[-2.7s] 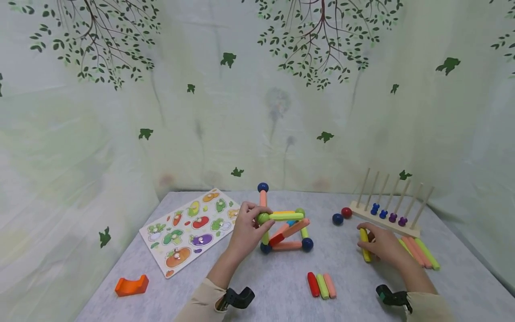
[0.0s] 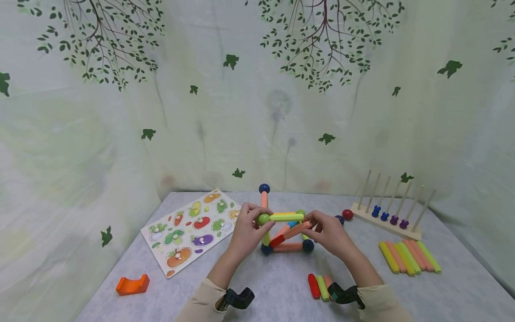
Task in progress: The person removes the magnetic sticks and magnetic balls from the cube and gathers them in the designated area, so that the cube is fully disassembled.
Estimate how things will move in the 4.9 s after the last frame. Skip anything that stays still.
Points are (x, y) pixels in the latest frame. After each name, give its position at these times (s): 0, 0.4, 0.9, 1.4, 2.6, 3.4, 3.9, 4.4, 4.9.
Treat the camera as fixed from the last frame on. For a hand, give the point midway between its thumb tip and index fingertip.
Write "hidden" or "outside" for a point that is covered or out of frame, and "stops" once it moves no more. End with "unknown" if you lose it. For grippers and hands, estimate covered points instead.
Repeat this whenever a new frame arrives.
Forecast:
long pink magnetic stick: (297, 230) (299, 230) (305, 229) (328, 224) (381, 255) (383, 259) stops
long green magnetic stick: (286, 217) (286, 217) (286, 217) (286, 217) (286, 217) (286, 217) (286, 217) (285, 218) (285, 228)
right hand: (295, 227) (296, 230) (301, 227) (320, 214) (362, 238) (352, 225) (320, 212) (288, 219) (287, 224)

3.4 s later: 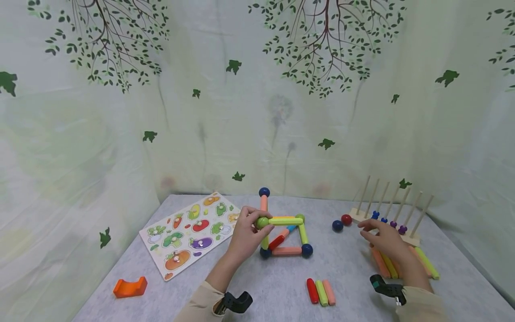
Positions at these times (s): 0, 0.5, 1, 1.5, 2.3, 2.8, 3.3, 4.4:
long green magnetic stick: (286, 222) (286, 222) (285, 222) (285, 232) (341, 234) (363, 251) (374, 259) (375, 262)
right hand: (351, 230) (320, 216) (288, 223) (287, 228) (330, 220) (346, 235) (354, 248) (297, 251)

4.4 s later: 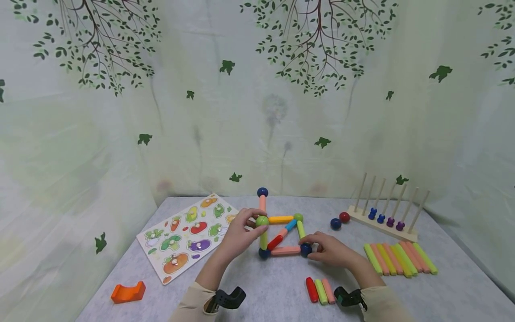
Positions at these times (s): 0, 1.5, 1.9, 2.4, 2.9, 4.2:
short red magnetic stick: (274, 242) (285, 258) (287, 270) (299, 289) (303, 289) (303, 289)
green magnetic ball: (262, 222) (270, 225) (270, 224) (270, 224) (270, 225) (295, 230)
long green magnetic stick: (263, 239) (272, 242) (272, 241) (272, 241) (272, 241) (294, 247)
right hand: (296, 251) (277, 260) (280, 268) (285, 281) (288, 268) (288, 258)

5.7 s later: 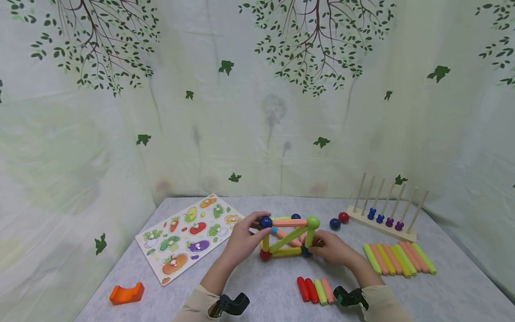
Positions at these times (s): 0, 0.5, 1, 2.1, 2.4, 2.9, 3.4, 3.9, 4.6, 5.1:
right hand: (299, 247) (300, 243) (298, 222) (296, 224) (295, 223) (294, 221) (296, 220) (295, 223) (297, 222) (300, 220)

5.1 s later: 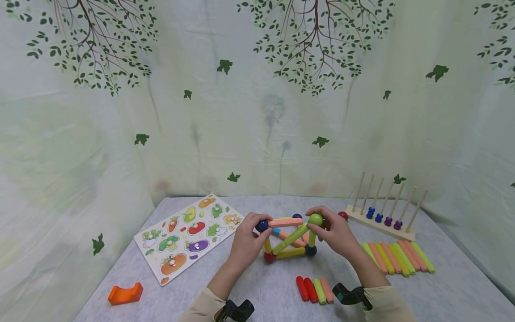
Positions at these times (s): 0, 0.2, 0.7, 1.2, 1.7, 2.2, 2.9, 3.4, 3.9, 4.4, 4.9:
green magnetic ball: (315, 220) (319, 217) (342, 212) (350, 225) (350, 230) (347, 225) (344, 221) stops
long green magnetic stick: (311, 238) (312, 235) (312, 235) (312, 235) (312, 235) (312, 235) (312, 235) (306, 234) (313, 233) (317, 234) (327, 231)
right hand: (299, 220) (302, 217) (328, 210) (339, 224) (340, 229) (335, 229) (303, 247) (296, 243) (298, 242) (302, 243) (314, 226)

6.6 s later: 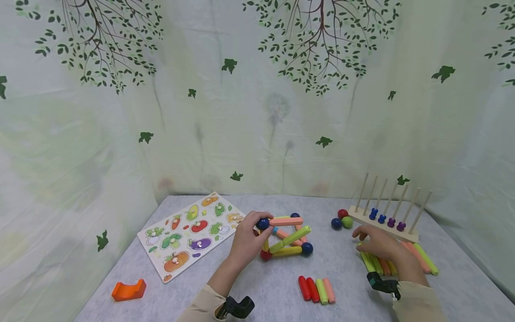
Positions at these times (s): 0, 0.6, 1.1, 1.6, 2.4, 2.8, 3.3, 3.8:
right hand: (346, 243) (311, 241) (298, 248) (298, 248) (296, 234) (298, 236) stops

